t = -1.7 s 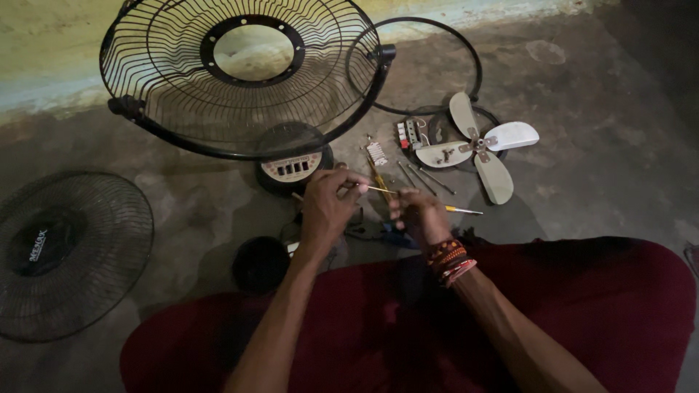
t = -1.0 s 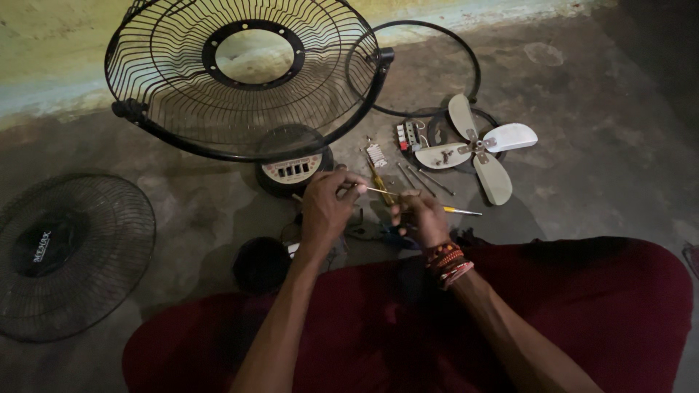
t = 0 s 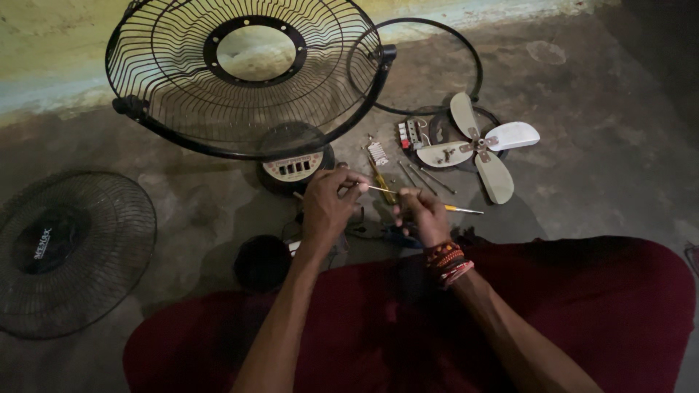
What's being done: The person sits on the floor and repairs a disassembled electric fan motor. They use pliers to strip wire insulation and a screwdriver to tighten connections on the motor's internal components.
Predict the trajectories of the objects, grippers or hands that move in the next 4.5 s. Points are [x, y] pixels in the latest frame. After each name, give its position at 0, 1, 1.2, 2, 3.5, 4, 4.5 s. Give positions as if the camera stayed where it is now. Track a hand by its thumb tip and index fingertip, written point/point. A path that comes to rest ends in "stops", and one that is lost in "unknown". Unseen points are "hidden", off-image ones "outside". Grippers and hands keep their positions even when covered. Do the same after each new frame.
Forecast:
long thin metal bolt: [380, 189] [378, 189] [379, 189] [377, 190] [406, 178] stops
left hand: [364, 187]/[364, 182] [365, 188]/[363, 183] [365, 188]/[363, 184] [367, 186]/[363, 183] [339, 179]/[346, 159] [323, 186]/[319, 176] [328, 185]/[323, 183]
right hand: [407, 192]/[399, 195] [405, 196]/[398, 195] [402, 193]/[395, 202] [394, 202]/[394, 191] [401, 202]/[406, 199] [361, 224]/[371, 212] [329, 235]/[345, 190]

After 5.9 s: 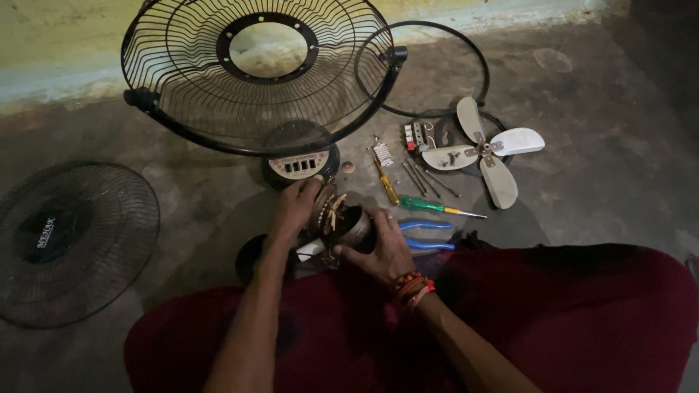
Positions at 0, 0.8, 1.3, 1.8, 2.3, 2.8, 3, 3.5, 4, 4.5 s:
dark metal motor housing cup: [352, 226] [351, 229] [351, 230] [351, 229] [350, 230] [351, 229] [352, 229] [341, 227] stops
left hand: [317, 178]/[321, 185] [311, 179]/[317, 186] [312, 180]/[314, 194] [313, 181]/[309, 196] [307, 182]/[305, 197] [302, 181]/[303, 202] stops
right hand: [336, 252]/[365, 206] [337, 252]/[361, 204] [337, 253]/[363, 202] [337, 254]/[361, 206] [337, 254]/[362, 205] [337, 255]/[363, 206] [337, 252]/[365, 207] [332, 222]/[341, 213] [328, 228]/[341, 212] [330, 217]/[337, 211]

